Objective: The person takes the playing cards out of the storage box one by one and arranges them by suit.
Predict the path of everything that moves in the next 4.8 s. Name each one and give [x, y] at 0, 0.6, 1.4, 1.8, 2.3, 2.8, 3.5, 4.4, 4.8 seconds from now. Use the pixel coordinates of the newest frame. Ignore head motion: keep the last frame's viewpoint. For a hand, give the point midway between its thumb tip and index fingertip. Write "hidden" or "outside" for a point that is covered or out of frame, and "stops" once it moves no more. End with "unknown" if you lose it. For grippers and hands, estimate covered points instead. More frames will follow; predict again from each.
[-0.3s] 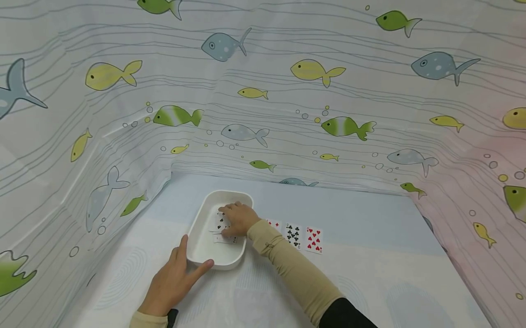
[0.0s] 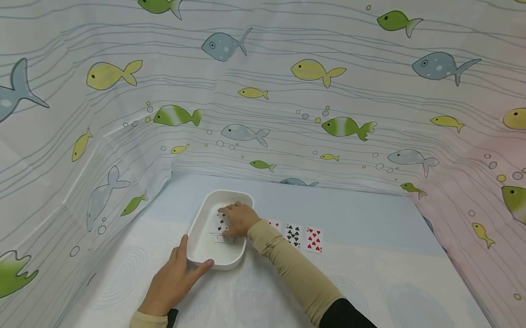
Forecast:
three of spades card: [222, 222] [221, 222] [222, 217] [226, 217] [250, 216] [285, 228] [319, 235] [336, 244] [336, 244]
right hand: [215, 223] [215, 221] [217, 216] [221, 217] [245, 217] [281, 228] [315, 235] [333, 246] [330, 244]

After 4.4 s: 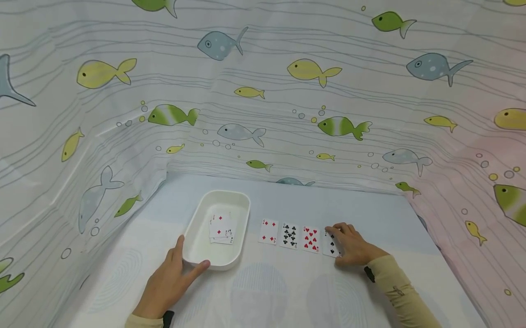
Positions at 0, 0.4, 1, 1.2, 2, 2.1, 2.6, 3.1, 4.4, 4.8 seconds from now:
right hand: [329, 245] [326, 243] [302, 231] [293, 230] [246, 223] [241, 222] [223, 210] [214, 216] [212, 223] [212, 222]

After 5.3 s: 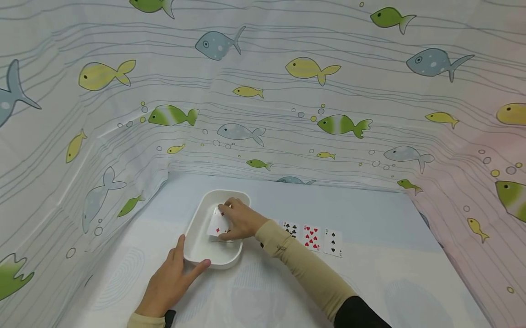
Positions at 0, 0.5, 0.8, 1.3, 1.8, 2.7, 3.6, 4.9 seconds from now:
two of diamonds card: [219, 223] [230, 219] [245, 226] [261, 248] [264, 260] stops
right hand: [213, 222] [224, 220] [239, 226] [255, 249] [258, 262] [256, 263] [232, 220] [216, 225]

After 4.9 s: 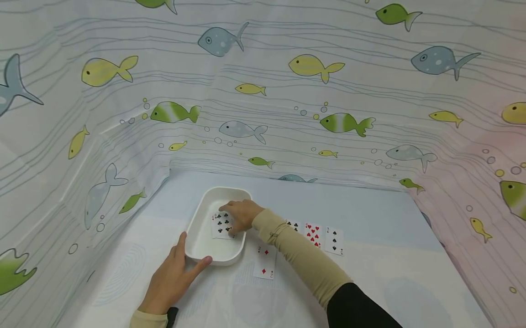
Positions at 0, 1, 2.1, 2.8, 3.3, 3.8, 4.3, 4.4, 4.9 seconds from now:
six of clubs card: [223, 223] [223, 223] [226, 218] [241, 227] [272, 236] [291, 250] [290, 260] [290, 260] [289, 266]
right hand: [217, 223] [218, 222] [222, 218] [238, 227] [269, 237] [286, 254] [286, 263] [286, 263] [284, 255]

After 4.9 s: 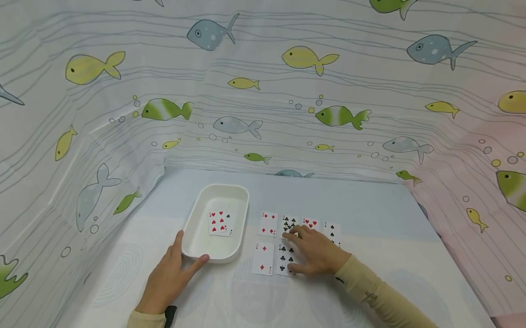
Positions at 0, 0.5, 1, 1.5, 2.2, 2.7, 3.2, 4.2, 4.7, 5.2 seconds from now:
right hand: [281, 252] [266, 225] [238, 207] [222, 203] [213, 209] [211, 219] [211, 220] [209, 217] [209, 218] [216, 223]

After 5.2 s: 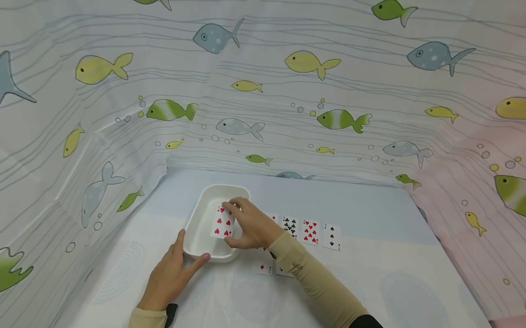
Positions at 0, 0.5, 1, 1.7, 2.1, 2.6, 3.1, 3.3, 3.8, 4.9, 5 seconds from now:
six of hearts card: [224, 222] [239, 231] [264, 240] [297, 250] [307, 257] [308, 261] [309, 263] [309, 263] [309, 263] hidden hidden
right hand: [218, 222] [234, 232] [259, 241] [294, 251] [303, 259] [305, 262] [299, 243] [292, 230] [267, 219] [219, 204] [218, 206]

